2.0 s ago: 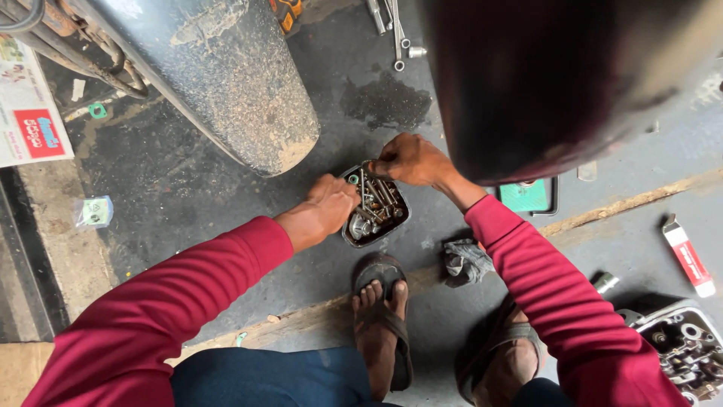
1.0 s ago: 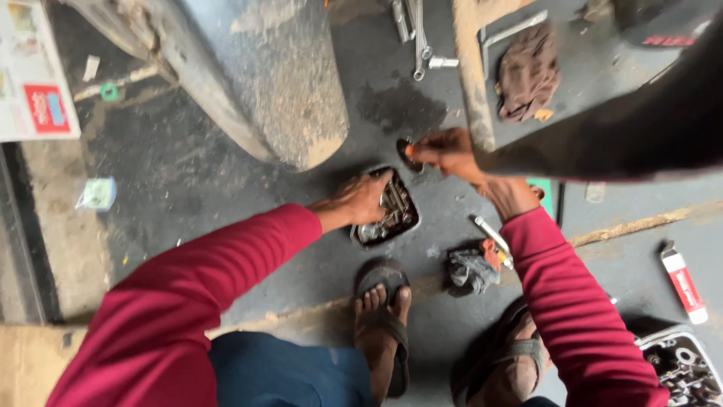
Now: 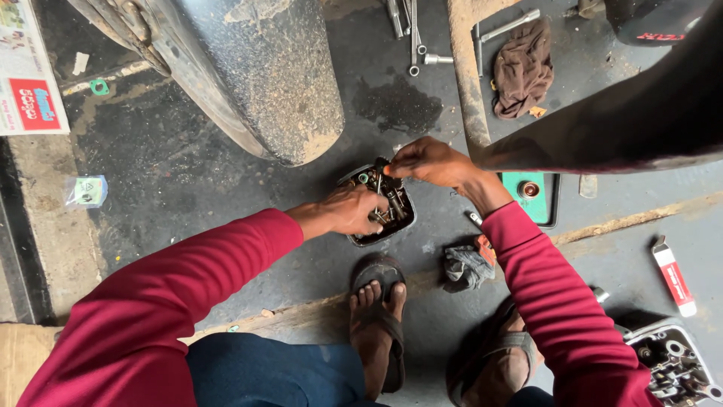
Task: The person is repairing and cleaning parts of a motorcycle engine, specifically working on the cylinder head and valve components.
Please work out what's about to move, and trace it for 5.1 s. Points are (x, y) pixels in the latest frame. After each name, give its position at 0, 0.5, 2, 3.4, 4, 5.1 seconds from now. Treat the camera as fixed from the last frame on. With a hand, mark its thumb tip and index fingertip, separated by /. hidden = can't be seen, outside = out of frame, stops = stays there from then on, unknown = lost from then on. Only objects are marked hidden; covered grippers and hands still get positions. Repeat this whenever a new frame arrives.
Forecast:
dark toothed cam sprocket: (385, 173) (383, 174) hidden (396, 220) stops
silver metal chain tensioner: hidden hidden (348, 190) (336, 179) (342, 171) (330, 169)
left hand: (376, 227)/(379, 209) (367, 235)/(376, 221) (339, 188)/(342, 189) (328, 182)/(330, 200) (339, 171)/(343, 184) (330, 172)/(338, 184)
right hand: (389, 174)/(390, 176) (377, 185)/(384, 179) (399, 199)/(382, 180) (393, 186)/(381, 177) (400, 196)/(393, 186) (390, 191)/(387, 185)

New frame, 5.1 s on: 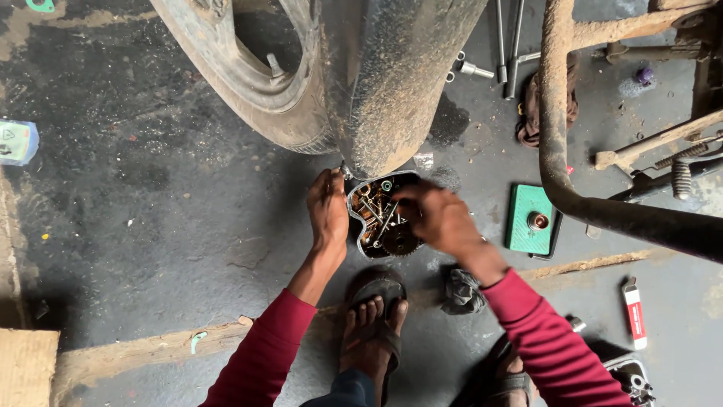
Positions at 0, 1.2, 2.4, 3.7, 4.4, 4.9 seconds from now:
silver metal chain tensioner: (345, 173) (349, 182) (348, 181) (366, 189) hidden hidden
left hand: (336, 174)/(344, 190) (339, 181)/(347, 196) (337, 181)/(344, 194) (351, 192)/(351, 186) (405, 261)/(399, 231) (387, 243)/(383, 232)
right hand: (401, 206)/(397, 198) (399, 209)/(399, 183) (430, 174)/(429, 177) (471, 234)/(454, 224) (468, 200)/(460, 206) (466, 201)/(458, 203)

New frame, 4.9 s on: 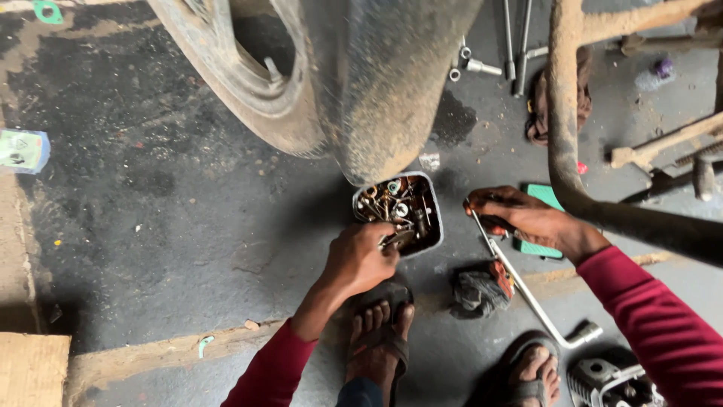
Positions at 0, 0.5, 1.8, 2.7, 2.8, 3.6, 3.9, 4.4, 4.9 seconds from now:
dark toothed cam sprocket: (399, 239) (345, 220) (318, 212) (384, 212) (381, 211) (388, 234) hidden hidden hidden
silver metal chain tensioner: hidden (325, 227) (316, 245) hidden hidden hidden hidden hidden hidden
grey and yellow rag: (480, 293) (480, 293) (480, 293) (480, 293) (480, 293) (476, 297) (471, 290) (531, 289) outside
left hand: (394, 249)/(390, 238) (349, 223)/(345, 234) (299, 212)/(319, 211) (384, 216)/(390, 220) (385, 217)/(383, 217) (388, 213)/(377, 203) (415, 218)/(396, 174) (455, 201)/(464, 258) (565, 273)/(577, 284)
right hand: (475, 208)/(467, 209) (404, 234)/(399, 223) (395, 226)/(396, 204) (406, 208)/(409, 191) (397, 213)/(410, 189) (479, 315)/(459, 286) (467, 303)/(442, 287) (515, 271)/(510, 256) (653, 228)/(643, 226)

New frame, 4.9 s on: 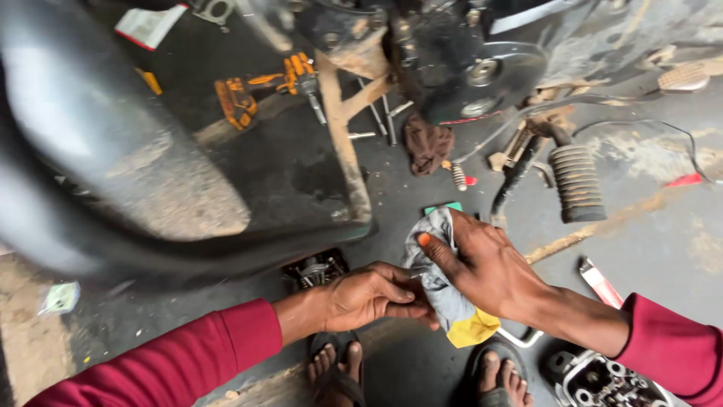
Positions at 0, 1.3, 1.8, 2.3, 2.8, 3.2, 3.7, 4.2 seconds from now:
grey and yellow rag: (447, 283) (433, 192) hidden hidden hidden hidden hidden hidden
right hand: (426, 241)/(443, 237) (433, 220)/(445, 206) unknown

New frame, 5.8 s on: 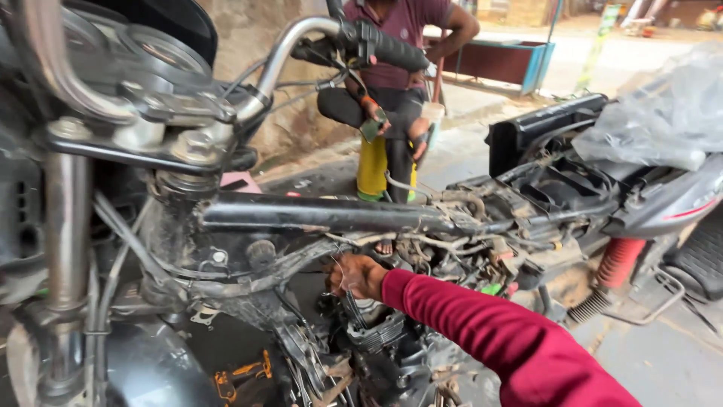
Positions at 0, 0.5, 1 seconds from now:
right hand: (349, 262)/(347, 268) (356, 289)/(358, 294) unknown

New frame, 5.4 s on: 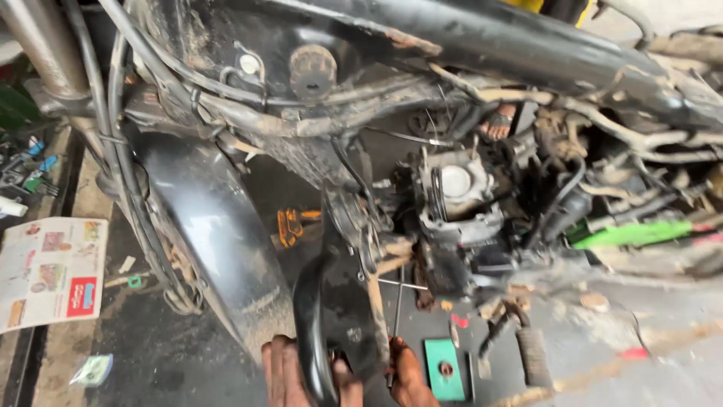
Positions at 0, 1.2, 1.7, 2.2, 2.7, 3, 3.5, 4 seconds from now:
long screwdriver with orange handle: (396, 322) hidden hidden hidden (496, 214) (503, 199) (507, 200) (496, 202)
left hand: (335, 367)/(319, 346) (430, 396)/(433, 387) unknown

